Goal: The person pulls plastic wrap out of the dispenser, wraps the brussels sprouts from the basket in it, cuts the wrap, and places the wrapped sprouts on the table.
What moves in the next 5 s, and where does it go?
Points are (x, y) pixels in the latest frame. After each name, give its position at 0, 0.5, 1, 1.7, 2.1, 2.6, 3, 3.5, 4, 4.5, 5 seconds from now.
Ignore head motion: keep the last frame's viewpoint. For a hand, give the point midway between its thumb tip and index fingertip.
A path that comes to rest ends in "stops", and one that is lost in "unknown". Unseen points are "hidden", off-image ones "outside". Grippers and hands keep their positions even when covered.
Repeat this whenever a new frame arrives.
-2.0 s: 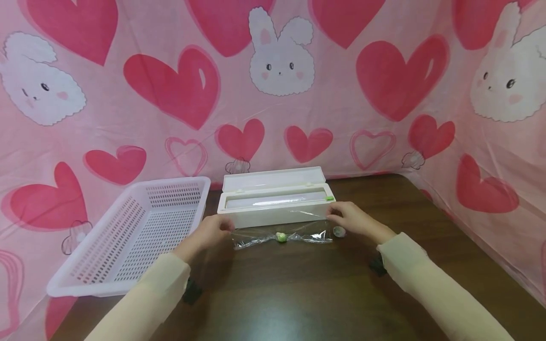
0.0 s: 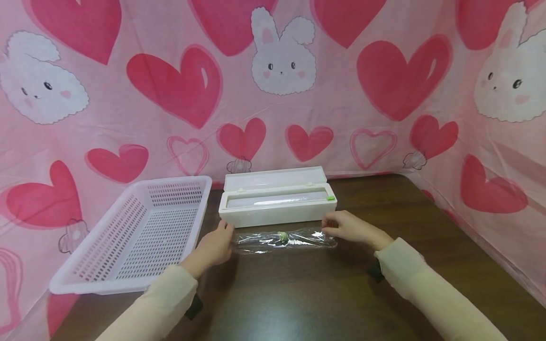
left hand: (229, 243) (261, 235) (275, 239) (277, 241) (277, 238) (276, 241) (281, 238) (275, 244) (276, 244) (274, 228) (275, 233)
right hand: (324, 233) (299, 225) (287, 235) (287, 239) (287, 237) (285, 241) (289, 244) (285, 245) (287, 247) (289, 243) (287, 238)

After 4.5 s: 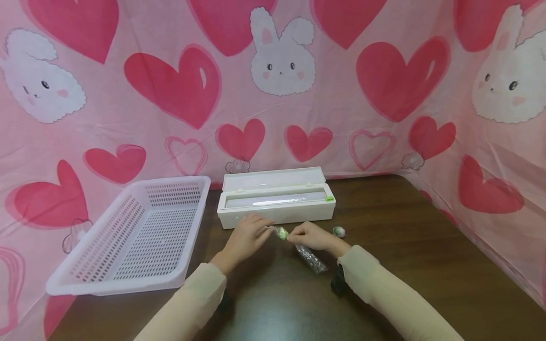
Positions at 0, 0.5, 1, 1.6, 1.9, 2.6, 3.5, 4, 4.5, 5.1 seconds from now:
brussels sprout: (282, 233) (282, 228) (278, 230) (275, 230) (271, 231) (268, 231) (276, 241) (276, 244) stops
clear plastic wrap sheet: (284, 235) (284, 231) (279, 232) (277, 234) (275, 235) (273, 236) (278, 243) (278, 245) stops
left hand: (273, 228) (274, 233) (273, 225) (271, 223) (268, 226) (263, 226) (272, 236) (262, 223) (258, 216) (255, 216)
right hand: (288, 243) (286, 239) (281, 242) (281, 253) (279, 252) (283, 259) (278, 252) (279, 255) (280, 257) (281, 260)

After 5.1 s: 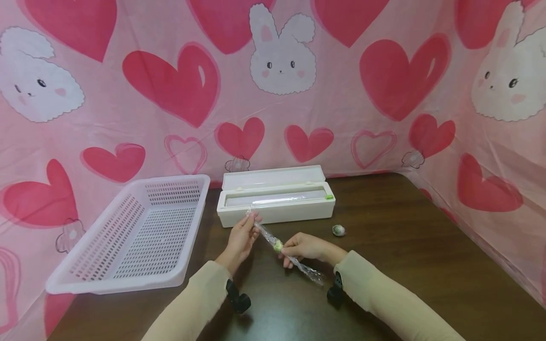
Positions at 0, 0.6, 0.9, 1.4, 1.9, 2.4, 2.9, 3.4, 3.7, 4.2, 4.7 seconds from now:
clear plastic wrap sheet: (278, 246) (280, 242) (279, 240) (275, 239) (276, 237) (274, 228) (272, 228) (271, 228) stops
left hand: (255, 215) (259, 221) (275, 234) (272, 234) (273, 235) (275, 235) (273, 235) (275, 233) (274, 234) (273, 236) (273, 239)
right hand: (281, 258) (282, 253) (280, 251) (282, 245) (280, 247) (278, 238) stops

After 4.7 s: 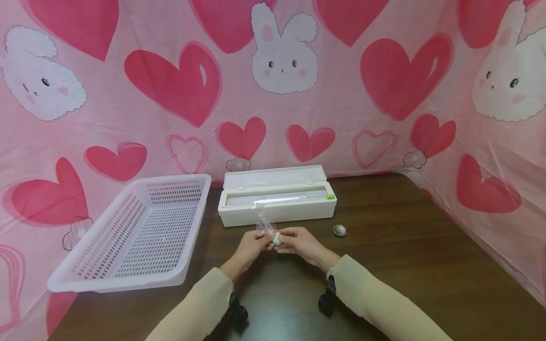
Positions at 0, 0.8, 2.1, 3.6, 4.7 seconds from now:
brussels sprout: (276, 241) hidden (279, 234) (278, 233) (277, 229)

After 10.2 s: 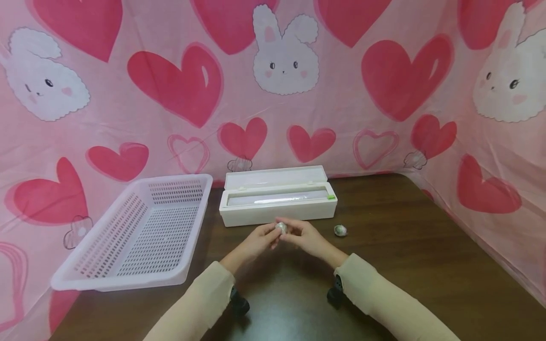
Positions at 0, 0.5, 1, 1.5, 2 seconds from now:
brussels sprout: (282, 228) (287, 224) (298, 223) (311, 225) (319, 231)
clear plastic wrap sheet: (282, 228) (287, 224) (298, 223) (311, 225) (319, 231)
left hand: (281, 236) (279, 220) (267, 209) (260, 205) (254, 205)
right hand: (278, 229) (285, 227) (295, 226) (308, 228) (317, 236)

